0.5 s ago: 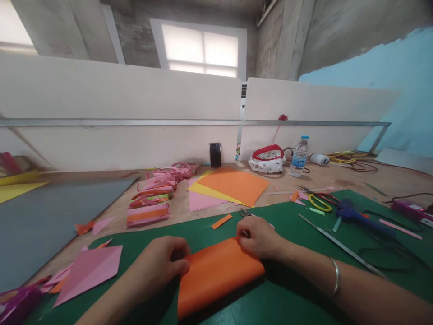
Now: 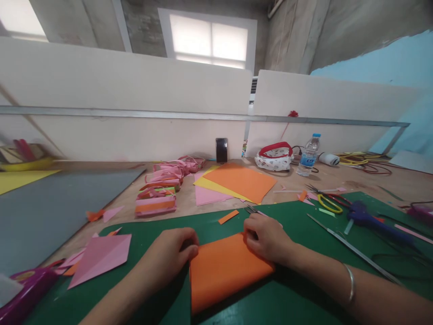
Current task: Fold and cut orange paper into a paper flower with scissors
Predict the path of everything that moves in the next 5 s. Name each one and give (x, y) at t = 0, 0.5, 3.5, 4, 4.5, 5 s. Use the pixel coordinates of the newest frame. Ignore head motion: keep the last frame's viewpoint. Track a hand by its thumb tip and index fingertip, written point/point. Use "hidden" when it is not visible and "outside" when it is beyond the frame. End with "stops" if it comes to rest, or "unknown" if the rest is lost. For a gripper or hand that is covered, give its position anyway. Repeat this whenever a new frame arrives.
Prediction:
orange paper sheet: (227, 271) (229, 267) (235, 263) (229, 262) (235, 270) (233, 271)
right hand: (252, 235)/(252, 240) (251, 232)/(249, 235) (247, 236)/(243, 240) (251, 245)/(246, 247) (247, 235)/(248, 245) (244, 238)/(243, 243)

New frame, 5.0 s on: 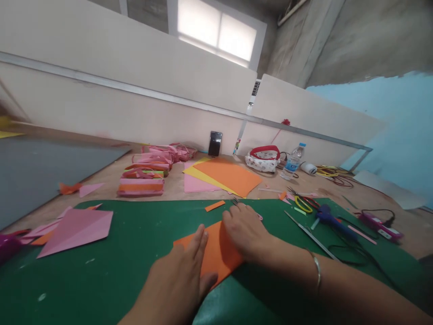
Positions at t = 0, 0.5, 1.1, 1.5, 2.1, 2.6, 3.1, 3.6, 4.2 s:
orange paper sheet: (215, 253) (221, 247) (209, 252) (214, 254) (219, 233) (218, 200) (214, 204) (223, 188) (223, 185)
left hand: (204, 270)/(207, 235) (206, 269)/(204, 236) (239, 278)/(239, 257) unknown
right hand: (229, 225)/(227, 229) (268, 234)/(262, 238) (249, 265)/(239, 264) (255, 270)/(238, 263) (254, 233)/(252, 244) (251, 184)/(242, 179) (238, 186)/(236, 187) (243, 186)/(236, 184) (241, 182)/(234, 179)

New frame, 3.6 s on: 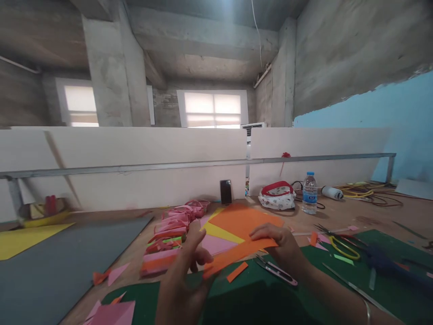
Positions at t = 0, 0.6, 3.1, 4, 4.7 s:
orange paper sheet: (238, 253) (239, 247) (188, 245) (202, 248) (185, 252)
pink thread snips: (277, 272) (277, 272) (271, 264) (249, 248) (235, 265)
left hand: (210, 265)/(203, 232) (215, 257)/(215, 260) (209, 252)/(207, 246) (231, 265)/(226, 257) (218, 259)/(216, 255)
right hand: (258, 246)/(252, 242) (256, 240)/(249, 237) (283, 278)/(278, 265) (235, 272)/(244, 270) (233, 269)/(231, 286)

